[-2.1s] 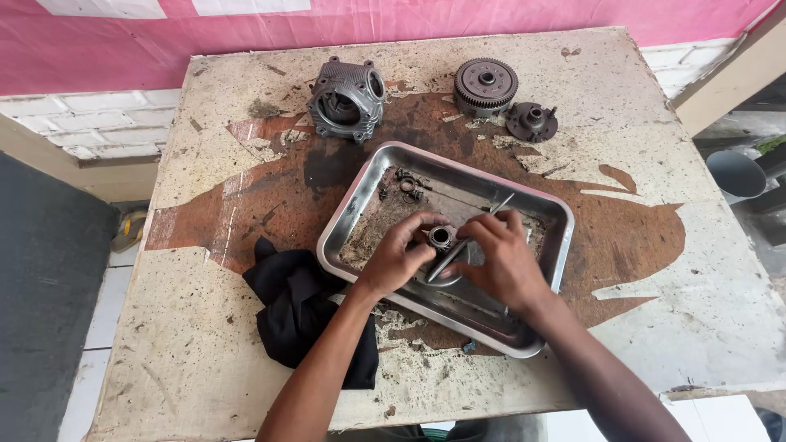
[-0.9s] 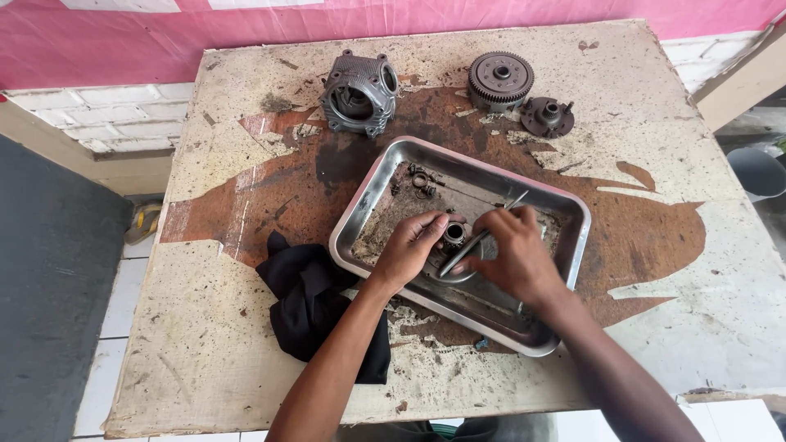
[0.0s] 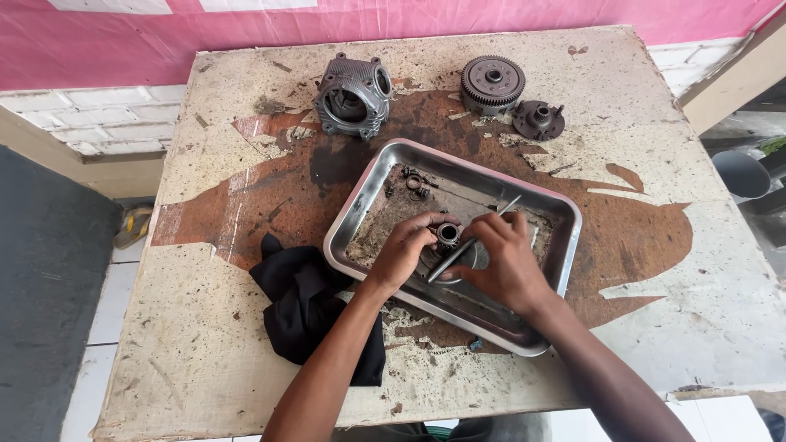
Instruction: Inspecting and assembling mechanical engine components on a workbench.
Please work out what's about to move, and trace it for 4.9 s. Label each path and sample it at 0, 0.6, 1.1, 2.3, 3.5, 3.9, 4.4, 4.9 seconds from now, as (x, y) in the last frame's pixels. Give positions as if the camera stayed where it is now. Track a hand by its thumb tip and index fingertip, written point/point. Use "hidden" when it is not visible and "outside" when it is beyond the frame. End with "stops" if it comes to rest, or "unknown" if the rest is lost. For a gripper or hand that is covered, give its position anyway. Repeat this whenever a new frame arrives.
grey-handled scrub brush: (461, 249) (477, 239) (470, 244) (463, 250) (465, 252) (470, 245) (468, 250) (477, 243)
right hand: (446, 280)/(463, 244) (463, 262)/(484, 229) (460, 267)/(474, 236) (449, 277)/(467, 242) (451, 279)/(468, 242) (457, 268)/(470, 235) (456, 273)/(466, 240) (468, 264)/(476, 220)

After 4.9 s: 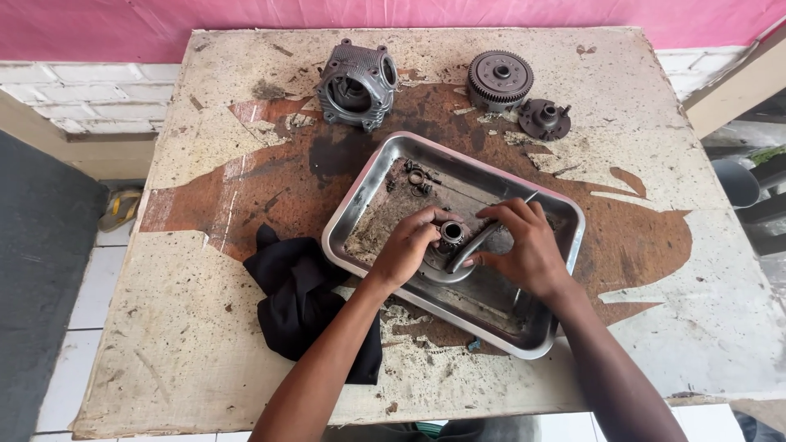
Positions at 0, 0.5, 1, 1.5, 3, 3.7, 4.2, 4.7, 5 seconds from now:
round metal clutch drum with geared hub: (450, 250) (453, 250) (444, 249) (450, 267) (456, 270) (452, 260) stops
grey-handled scrub brush: (478, 241) (464, 255) (504, 222) (517, 231) (523, 234) (485, 250) (484, 249) (481, 252) (487, 240)
left hand: (443, 234)/(465, 221) (443, 233)/(466, 220) (440, 234)/(463, 218) (463, 257)/(468, 237) (467, 250)/(466, 230) (448, 236)/(452, 228) (456, 233)/(461, 224) stops
right hand: (468, 262)/(478, 217) (459, 273)/(466, 249) (495, 231)/(508, 208) (502, 242)/(513, 216) (507, 249)/(526, 222) (472, 271)/(483, 241) (472, 269)/(483, 242) (471, 272)/(480, 243) (477, 260)/(487, 231)

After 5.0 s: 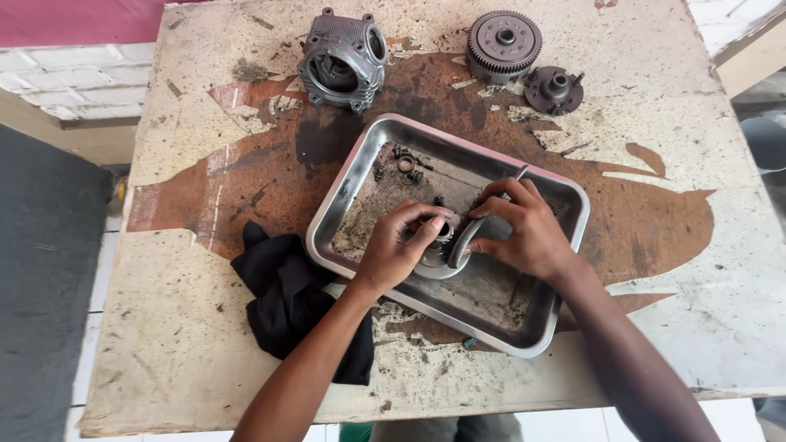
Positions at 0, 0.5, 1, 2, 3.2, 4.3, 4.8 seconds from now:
round metal clutch drum with geared hub: (438, 247) (436, 247) (437, 252) (440, 251) (441, 254) (434, 296) (434, 296)
grey-handled scrub brush: (475, 226) (457, 253) (465, 247) (461, 250) (476, 234) (457, 254) (445, 275)
left hand: (441, 223)/(450, 215) (439, 222)/(443, 210) (438, 221)/(442, 216) (439, 224)/(440, 226) (436, 219)/(440, 231) unknown
right hand: (464, 248)/(475, 217) (447, 271)/(453, 245) (454, 267)/(462, 240) (454, 272)/(454, 246) (468, 254)/(469, 227) (448, 270)/(452, 244) (445, 291)/(439, 265)

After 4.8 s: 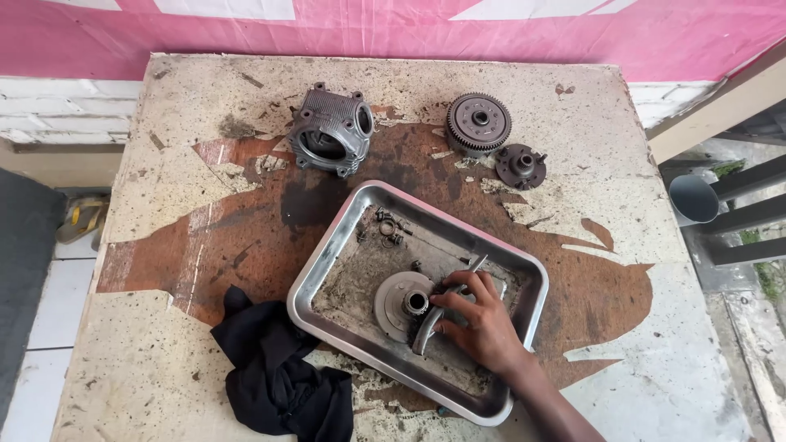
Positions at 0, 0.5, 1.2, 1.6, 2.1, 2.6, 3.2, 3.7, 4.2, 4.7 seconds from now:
round metal clutch drum with geared hub: (409, 304) (409, 304) (409, 304) (409, 304) (421, 310) (414, 315) (421, 328) (413, 369) (418, 340) (422, 332)
grey-handled scrub brush: (438, 312) (441, 305) (457, 278) (457, 282) (447, 300) (443, 317) (448, 327) (445, 373) (446, 339) (448, 329)
rectangular steel tray: (418, 298) (418, 298) (418, 298) (418, 298) (418, 298) (420, 310) (424, 316) (422, 349) (424, 327) (427, 320)
right hand: (438, 326)/(434, 302) (438, 318)/(436, 294) (445, 297)/(453, 272) (448, 305)/(454, 278) (439, 330)/(439, 294) (437, 338)/(440, 309) (442, 329)/(445, 317) (435, 393)/(436, 352) (443, 354)/(442, 327) (443, 343)/(445, 321)

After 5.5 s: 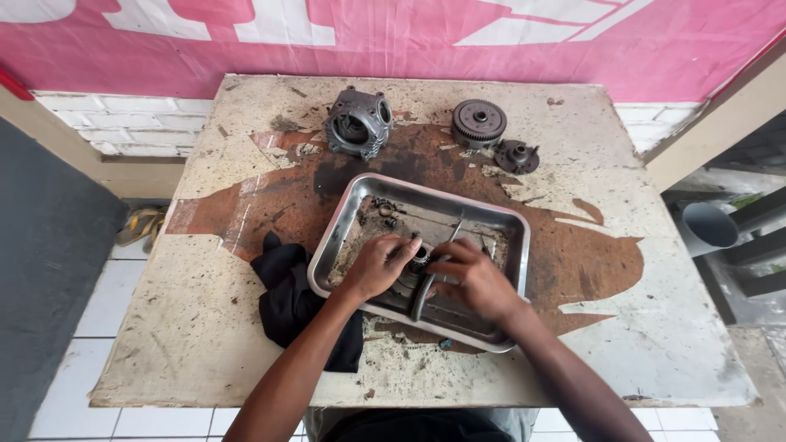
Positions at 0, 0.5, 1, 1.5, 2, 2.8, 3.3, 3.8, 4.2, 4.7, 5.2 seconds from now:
grey-handled scrub brush: (431, 276) (446, 256) (431, 268) (447, 249) (436, 264) (441, 258) (442, 251) (467, 239) (458, 243) (431, 274) (441, 259)
left hand: (411, 242)/(415, 254) (415, 244)/(418, 253) (415, 243)/(420, 245) (419, 246)/(422, 249) (413, 241)/(416, 250) (418, 244)/(415, 251) (415, 239)/(410, 255) (427, 263)/(420, 247) stops
right hand: (428, 287)/(427, 270) (441, 270)/(443, 251) (436, 275)/(439, 257) (444, 265)/(448, 243) (435, 272)/(444, 251) (439, 266)/(444, 247) (436, 267)/(439, 249) (465, 248)/(469, 230) (455, 252)/(458, 237) (433, 276)/(433, 262) (440, 267)/(438, 250)

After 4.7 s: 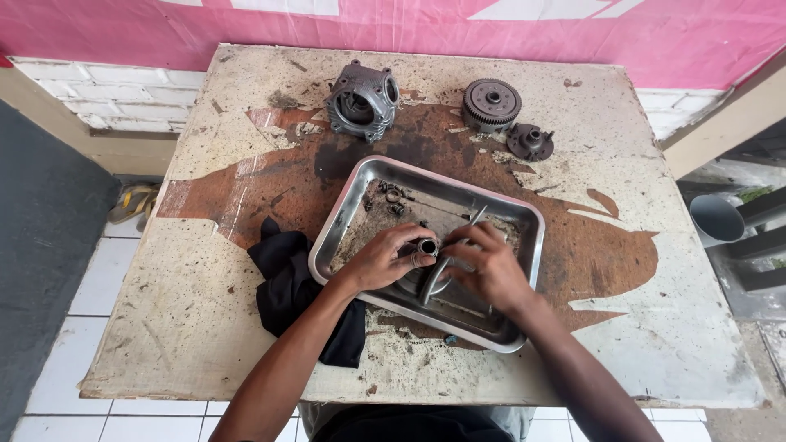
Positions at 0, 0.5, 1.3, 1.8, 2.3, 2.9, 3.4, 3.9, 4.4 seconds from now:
grey-handled scrub brush: (441, 264) (452, 249) (446, 256) (463, 240) (450, 253) (447, 262) (454, 247) (439, 266) (454, 248)
left hand: (434, 255)/(438, 237) (434, 256)/(438, 239) (436, 254)/(437, 239) (430, 242)/(434, 234) (429, 239)/(424, 246) (432, 252)/(433, 233) (428, 260)/(433, 234) stops
right hand: (443, 266)/(444, 251) (450, 257)/(449, 239) (449, 260)/(446, 243) (459, 249)/(461, 231) (448, 262)/(448, 246) (448, 269)/(451, 250) (449, 262)/(453, 243) (441, 272)/(443, 256) (452, 260)/(454, 243)

